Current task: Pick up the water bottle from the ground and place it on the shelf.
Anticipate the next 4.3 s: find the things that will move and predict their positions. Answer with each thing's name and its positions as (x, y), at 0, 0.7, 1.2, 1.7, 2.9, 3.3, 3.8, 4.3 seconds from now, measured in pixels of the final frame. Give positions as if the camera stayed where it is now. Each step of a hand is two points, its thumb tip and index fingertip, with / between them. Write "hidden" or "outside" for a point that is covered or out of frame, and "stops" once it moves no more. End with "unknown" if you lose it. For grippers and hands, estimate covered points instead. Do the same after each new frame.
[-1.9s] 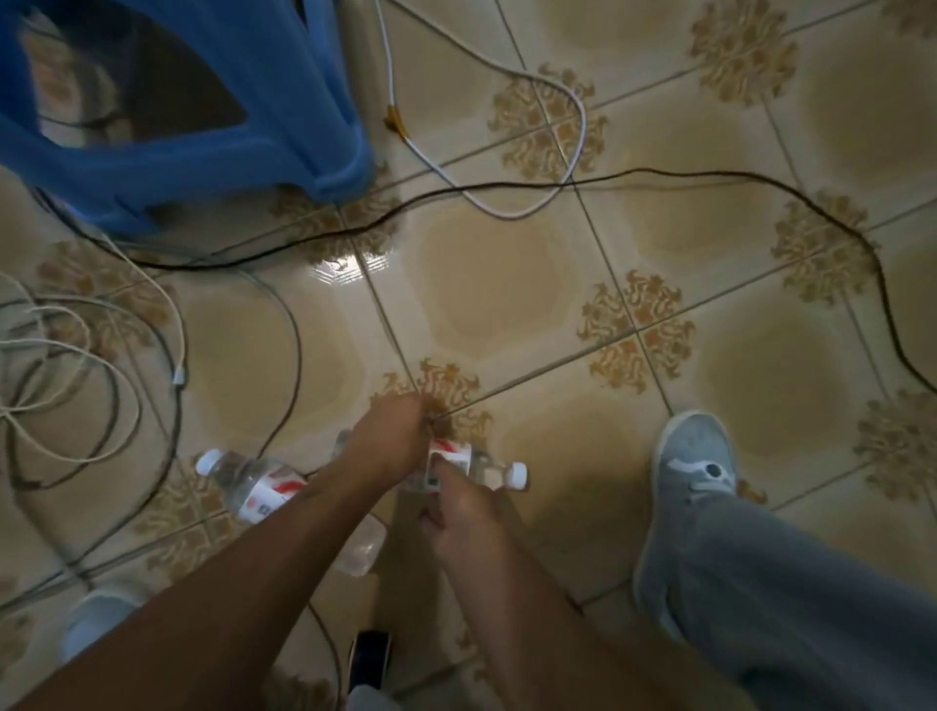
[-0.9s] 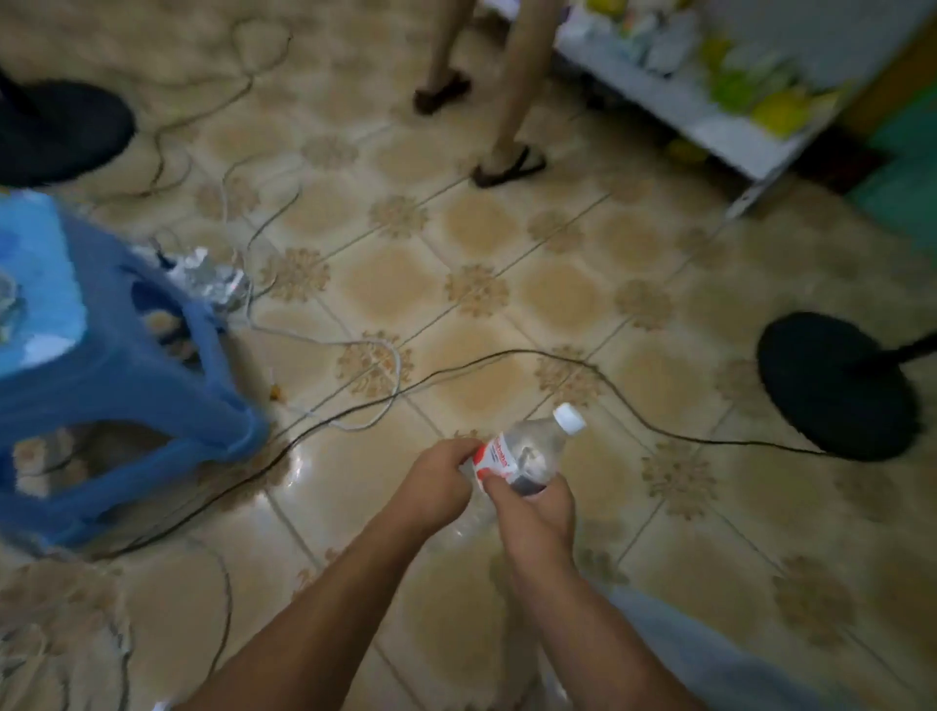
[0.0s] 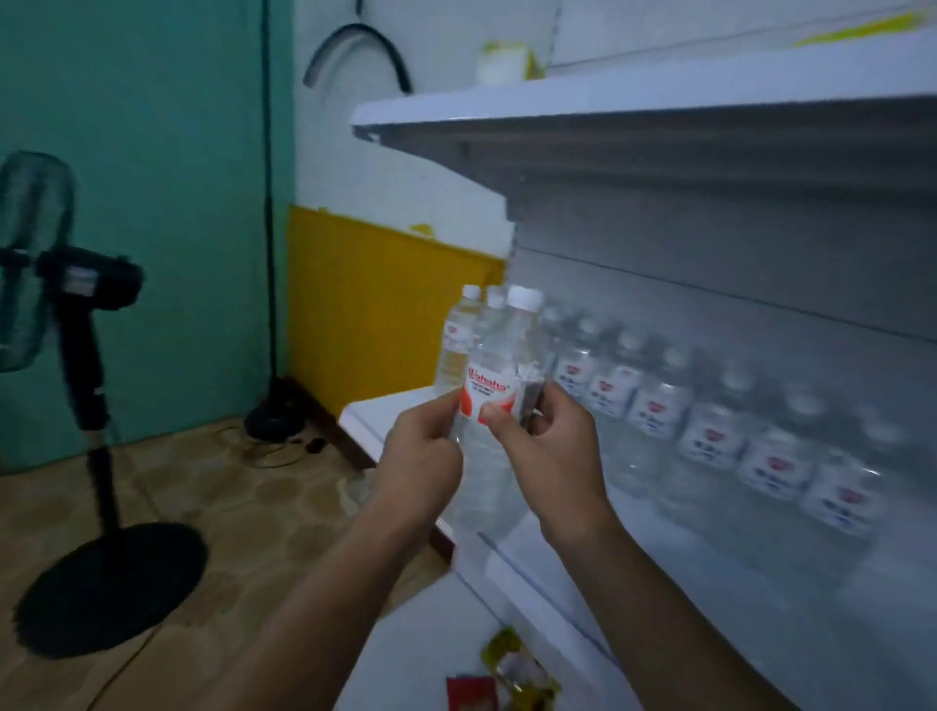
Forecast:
clear water bottle with red and white label: (496, 408) outside hidden hidden hidden hidden hidden hidden
left hand: (465, 425)/(492, 390) outside unknown
right hand: (483, 411)/(497, 388) outside unknown

